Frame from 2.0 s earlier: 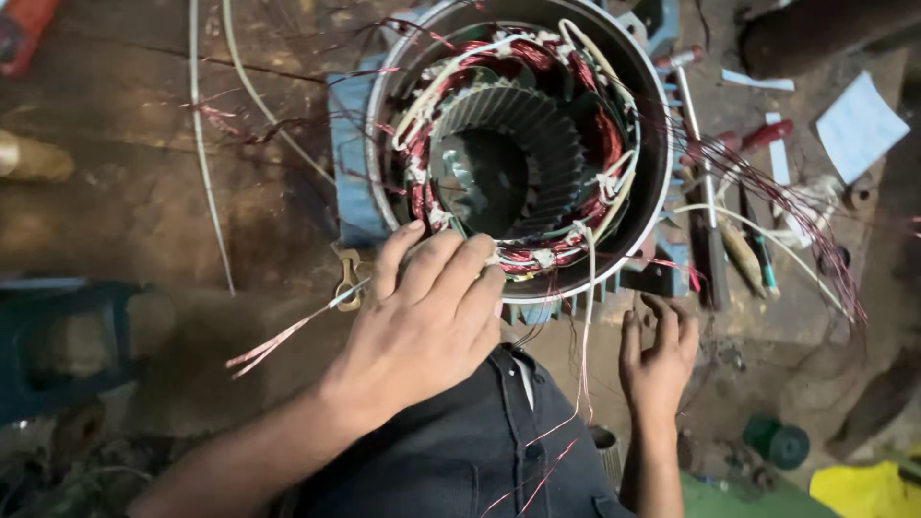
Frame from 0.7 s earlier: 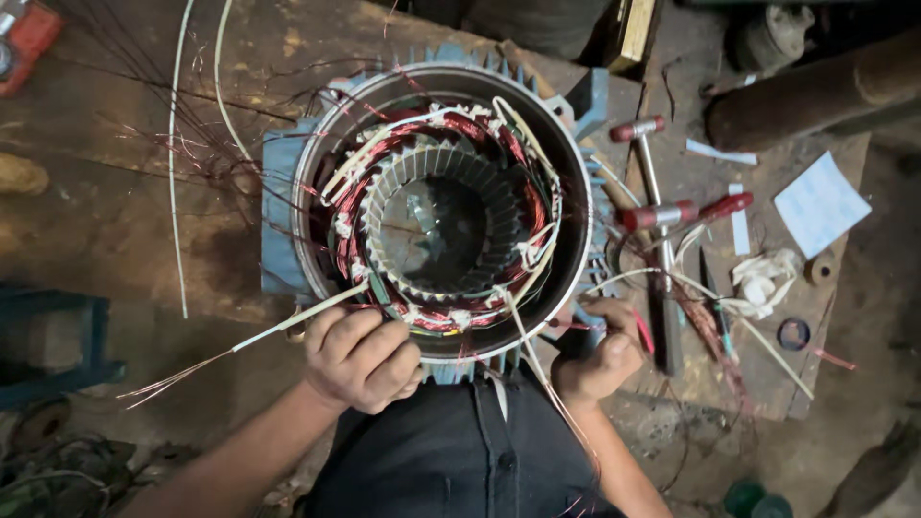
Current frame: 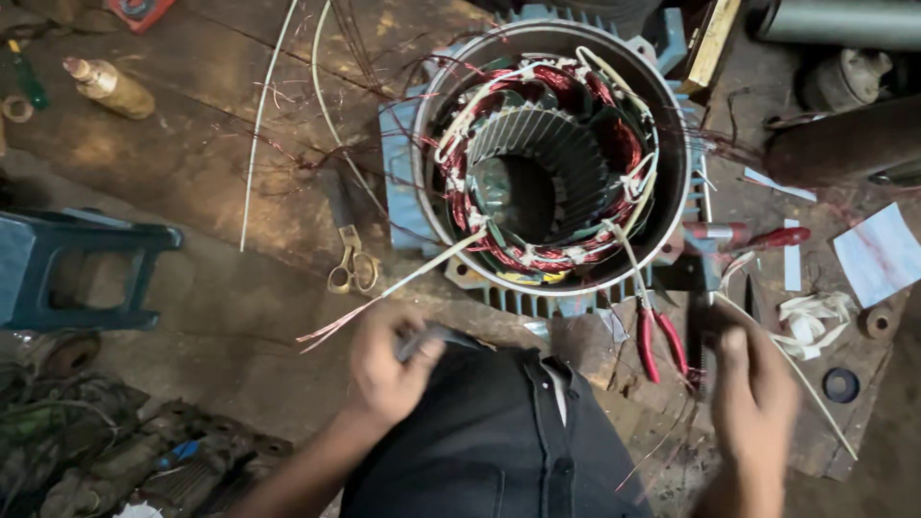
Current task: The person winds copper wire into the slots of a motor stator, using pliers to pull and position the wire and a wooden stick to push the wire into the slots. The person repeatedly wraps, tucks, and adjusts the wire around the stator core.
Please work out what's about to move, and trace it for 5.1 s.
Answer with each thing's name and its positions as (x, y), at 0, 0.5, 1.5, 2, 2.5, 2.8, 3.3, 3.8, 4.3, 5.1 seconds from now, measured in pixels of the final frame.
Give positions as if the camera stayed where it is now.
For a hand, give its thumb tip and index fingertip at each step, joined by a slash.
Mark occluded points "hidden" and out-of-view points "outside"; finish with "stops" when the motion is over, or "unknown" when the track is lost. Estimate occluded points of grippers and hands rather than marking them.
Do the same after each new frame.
left hand: (445, 344)/(428, 320) (441, 272)/(449, 263) (477, 352)/(479, 341) (501, 340)/(514, 328) (605, 383)/(604, 354) (614, 355)/(619, 335) (623, 349)/(646, 346) (644, 367)/(662, 359) (647, 385)/(664, 374) (647, 401)/(661, 379)
right hand: (735, 332)/(725, 311) (500, 446)/(512, 410) (567, 425)/(587, 411) (623, 431)/(642, 406) (641, 443)/(635, 414) (609, 417)/(603, 404) (611, 408)/(608, 401) (645, 391)/(658, 390) (673, 463)/(680, 413) (657, 441)/(671, 424)

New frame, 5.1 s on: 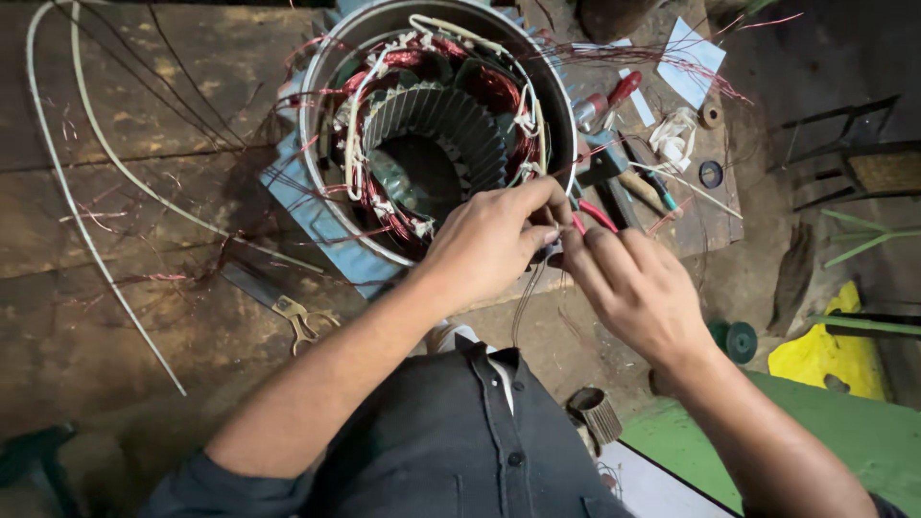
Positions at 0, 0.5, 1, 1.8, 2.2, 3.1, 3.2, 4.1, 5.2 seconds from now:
red-handled pliers: (590, 216) (590, 216) (590, 216) (590, 216) (647, 233) (685, 336) (689, 337) (725, 326) (775, 228)
long-nose pliers with green and black handles: (646, 173) (646, 173) (646, 173) (646, 173) (646, 173) (646, 173) (646, 173) (646, 173) (693, 229)
thin white insulation sleeve: (679, 181) (679, 181) (679, 181) (679, 181) (679, 181) (679, 181) (679, 181) (679, 181) (665, 198)
left hand: (556, 233)/(556, 208) (550, 242)/(555, 222) (537, 247)/(549, 237) (548, 257)/(551, 247) (602, 348)/(597, 325) (578, 306)/(561, 292) (573, 312)/(557, 300) (597, 349)/(559, 318) (698, 375)/(682, 362)
right hand: (581, 259)/(582, 238) (601, 276)/(607, 255) (596, 290)/(608, 265) (569, 310)/(580, 310) (582, 255)/(597, 239) (614, 325)/(610, 319) (617, 324)/(606, 317) (620, 316)/(611, 311) (735, 236)/(737, 217)

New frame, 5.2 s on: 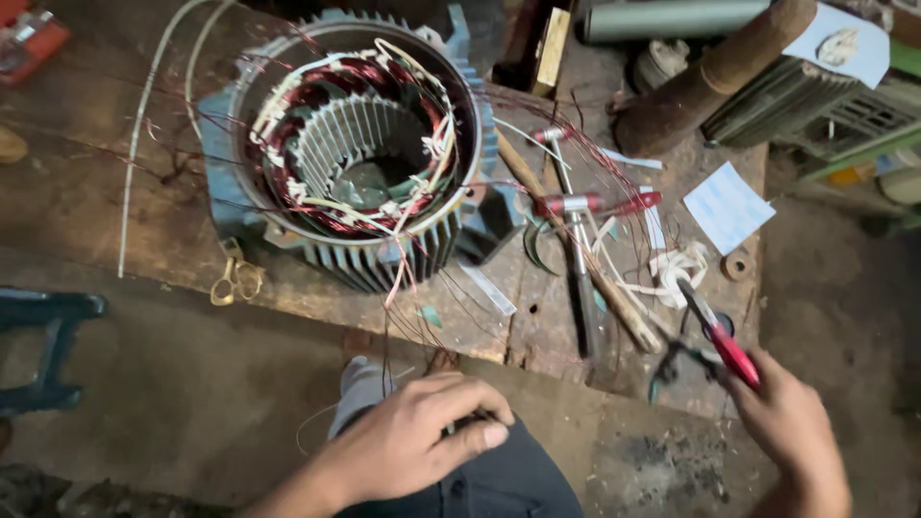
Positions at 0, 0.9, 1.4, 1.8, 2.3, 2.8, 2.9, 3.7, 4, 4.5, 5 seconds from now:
red-handled pliers: (721, 338) (531, 353) (426, 322) (743, 435) (768, 251) (723, 238) (757, 320) (403, 335) (397, 329) (411, 344) (411, 340)
long-nose pliers with green and black handles: (688, 360) (478, 307) (376, 296) (393, 344) (350, 375) (259, 333) (261, 322) (337, 291) (338, 292) (350, 296) (342, 284)
thin white insulation sleeve: (633, 285) (412, 282) (285, 387) (546, 409) (775, 308) (622, 250) stops
left hand: (500, 436)/(500, 418) (484, 337)/(504, 318) (388, 308)/(411, 307) (398, 353)/(425, 341) (346, 424)/(356, 377) (250, 361)/(233, 361) (259, 336)/(242, 328) (315, 303)/(300, 289) (319, 305)/(304, 286) (324, 311)/(307, 291) (316, 296)/(296, 281)
right hand: (726, 379)/(740, 359) (517, 404)/(543, 344) (451, 370)/(470, 360) (691, 455)/(703, 448) (742, 256)/(763, 254) (697, 234)/(708, 229) (750, 284)/(760, 283) (456, 397)/(481, 372) (454, 389)/(479, 381) (461, 414)/(482, 365) (465, 400)/(468, 403)

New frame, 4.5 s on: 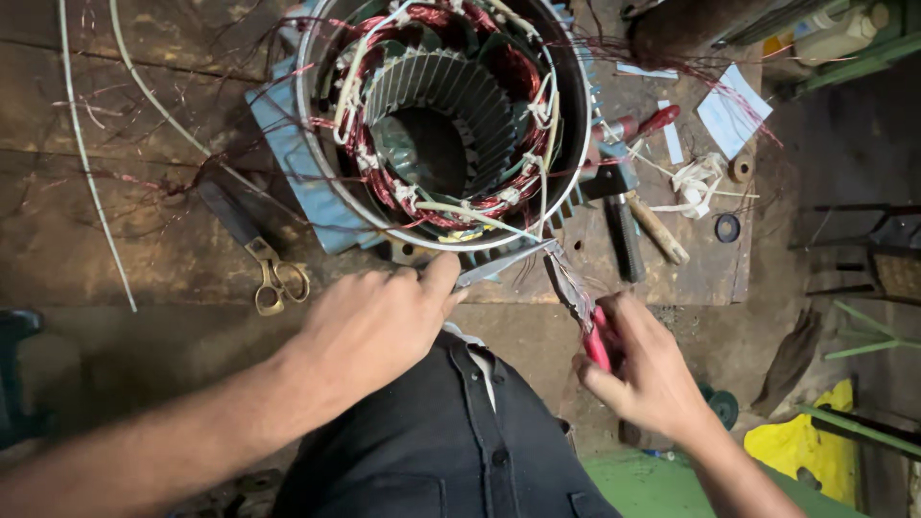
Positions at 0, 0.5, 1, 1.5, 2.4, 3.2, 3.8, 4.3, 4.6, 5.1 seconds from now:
red-handled pliers: (591, 324) (596, 322) (575, 305) (580, 309) (643, 337) (574, 212) stops
long-nose pliers with green and black handles: (469, 278) (466, 269) (458, 269) (448, 262) (435, 262) (602, 213) (713, 220) (625, 216) (617, 208) (553, 248)
short twisted copper wire end: hidden hidden hidden hidden (546, 329) hidden hidden (527, 306) (485, 312) (461, 323)
left hand: (451, 300)/(426, 283) (448, 289)/(419, 277) (439, 291)/(416, 272) (431, 281)/(407, 267) (421, 285)/(395, 273) (616, 262)/(572, 239) (561, 220)/(524, 206) (523, 265)/(512, 221) (512, 246)/(499, 222) (482, 240)/(480, 225)
right hand: (587, 361)/(601, 315) (600, 351)/(588, 349) (564, 344)/(575, 342) (570, 373)/(566, 315) (634, 374)/(633, 355) (775, 219)/(773, 211) (679, 240)/(688, 199) (626, 250)/(590, 222) (611, 244)/(594, 215) (566, 276)/(557, 235)

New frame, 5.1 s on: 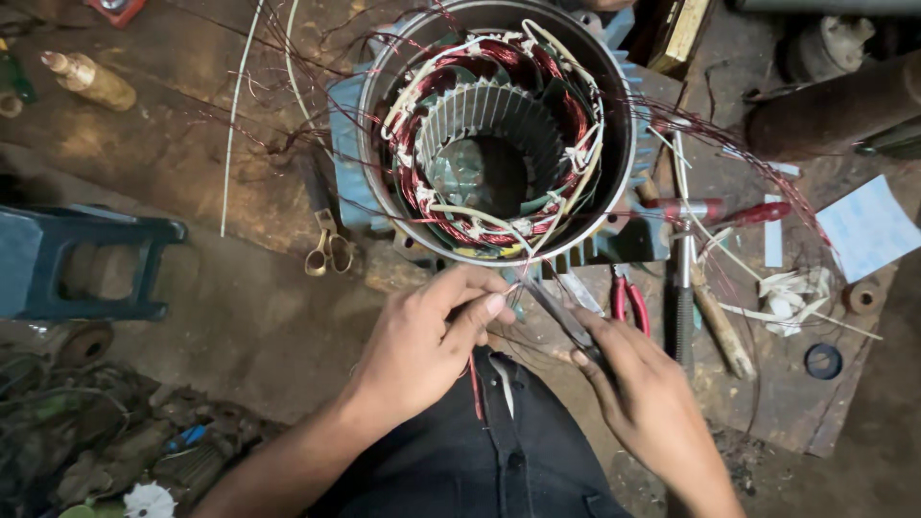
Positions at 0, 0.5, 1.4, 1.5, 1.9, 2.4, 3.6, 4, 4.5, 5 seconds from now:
long-nose pliers with green and black handles: (576, 331) (521, 299) (512, 298) (513, 298) (512, 296) (642, 420) (612, 351) (607, 291) stops
short twisted copper wire end: (473, 371) (453, 375) (447, 371) (450, 369) (485, 295) (439, 349) hidden hidden hidden hidden
left hand: (492, 299)/(497, 285) (486, 298)/(489, 288) (478, 307)/(488, 296) (477, 308)/(487, 301) (474, 305)/(483, 290) (402, 326)/(408, 320) (249, 245)/(260, 249) (509, 287)/(520, 237) (542, 265)/(532, 229) (542, 261)/(530, 235)
right hand: (581, 364)/(584, 319) (554, 341)/(545, 276) (511, 332)/(504, 331) (512, 329)/(491, 336) (499, 318)/(501, 314) (637, 435)/(641, 398) (601, 373)/(628, 359) (595, 280)/(639, 264) (604, 321)/(627, 285) (648, 275)/(648, 232)

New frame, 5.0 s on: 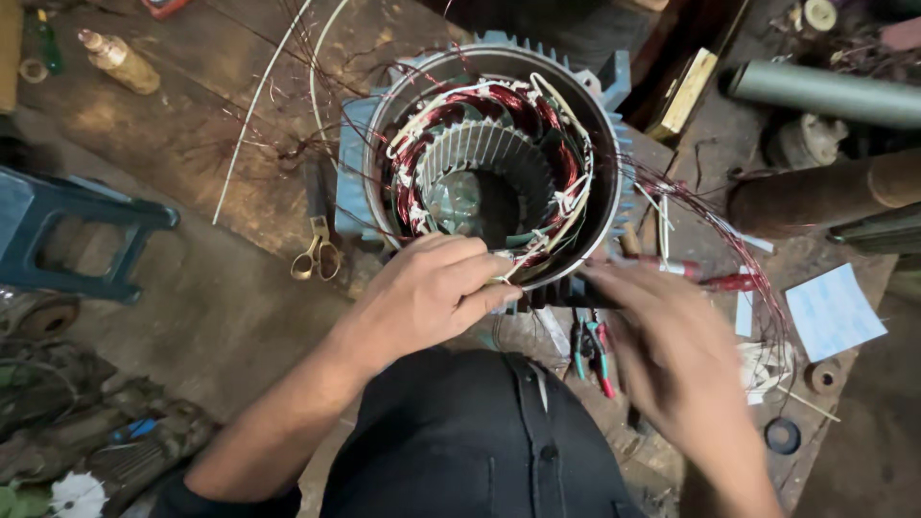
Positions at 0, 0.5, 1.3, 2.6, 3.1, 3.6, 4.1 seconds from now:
left hand: (514, 299)/(507, 273) (511, 280)/(512, 260) (502, 263)/(490, 260) (497, 256)/(488, 254) (498, 257)/(488, 256) (485, 249)/(479, 243) (496, 256)/(488, 253)
right hand: (613, 327)/(616, 286) (527, 273)/(514, 255) (530, 260)/(527, 247) (513, 263)/(519, 242) (513, 264)/(511, 239) (515, 259)/(516, 236) (511, 270)/(508, 246)

